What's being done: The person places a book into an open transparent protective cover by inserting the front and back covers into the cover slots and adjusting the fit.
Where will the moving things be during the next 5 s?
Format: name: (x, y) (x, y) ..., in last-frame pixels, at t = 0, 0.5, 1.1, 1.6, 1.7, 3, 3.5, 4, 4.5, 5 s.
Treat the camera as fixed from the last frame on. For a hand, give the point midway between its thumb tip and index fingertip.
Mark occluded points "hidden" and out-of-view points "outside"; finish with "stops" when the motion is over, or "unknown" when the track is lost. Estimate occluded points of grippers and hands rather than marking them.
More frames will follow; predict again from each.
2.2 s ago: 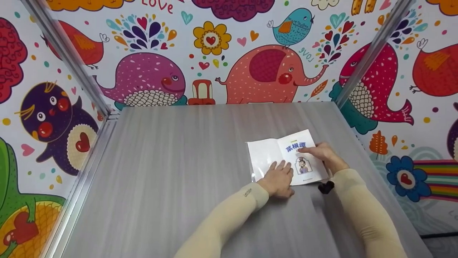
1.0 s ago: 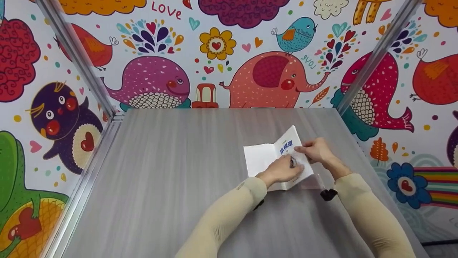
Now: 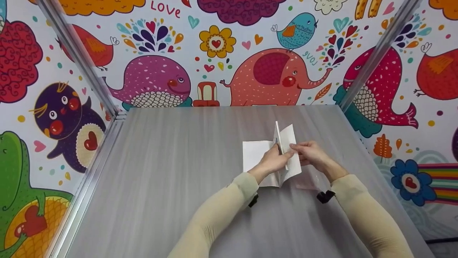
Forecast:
paperback book: (275, 158) (277, 158) (270, 161) (269, 161) (269, 162) (265, 159) (262, 159) (260, 161) stops
transparent plastic book cover: (288, 172) (287, 173) (280, 170) (276, 167) (276, 167) (288, 165) (290, 162) (286, 161) stops
left hand: (287, 151) (268, 156) (243, 164) (238, 165) (238, 165) (283, 148) (284, 154) (281, 157) (278, 160) (278, 160)
right hand: (287, 152) (291, 154) (292, 157) (294, 154) (294, 154) (283, 150) (288, 153) (286, 158) stops

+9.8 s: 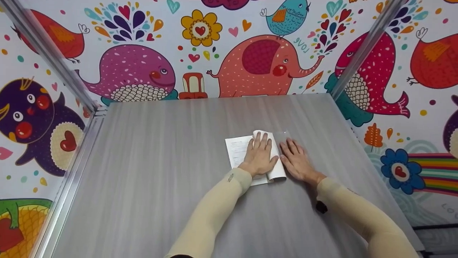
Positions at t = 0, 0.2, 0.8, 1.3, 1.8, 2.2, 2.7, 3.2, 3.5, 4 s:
paperback book: (255, 158) (257, 158) (258, 160) (260, 159) (263, 160) (267, 161) (264, 162) (263, 161) (261, 159) (253, 161)
transparent plastic book cover: (281, 153) (282, 153) (281, 154) (283, 155) (285, 157) (286, 158) (285, 159) (284, 157) (279, 154) (265, 158)
left hand: (273, 151) (272, 152) (277, 155) (270, 148) (279, 153) (281, 159) (280, 157) (281, 151) (280, 144) (270, 150)
right hand: (282, 153) (283, 153) (282, 154) (284, 151) (289, 147) (291, 145) (295, 144) (292, 141) (283, 136) (269, 136)

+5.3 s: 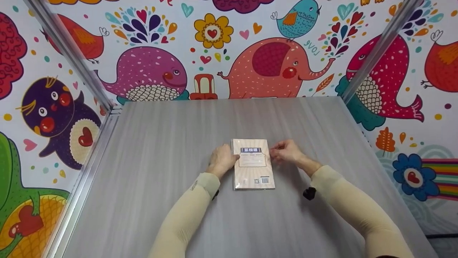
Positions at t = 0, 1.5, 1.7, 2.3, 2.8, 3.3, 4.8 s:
paperback book: (253, 164) (253, 162) (251, 160) (245, 156) (240, 149) (243, 140) (234, 144)
transparent plastic book cover: (253, 164) (254, 162) (252, 160) (246, 156) (241, 149) (243, 140) (234, 144)
left hand: (235, 158) (255, 166) (260, 164) (256, 163) (244, 153) (239, 140) (223, 149)
right hand: (270, 156) (266, 152) (264, 148) (256, 145) (250, 151) (245, 149) (247, 146)

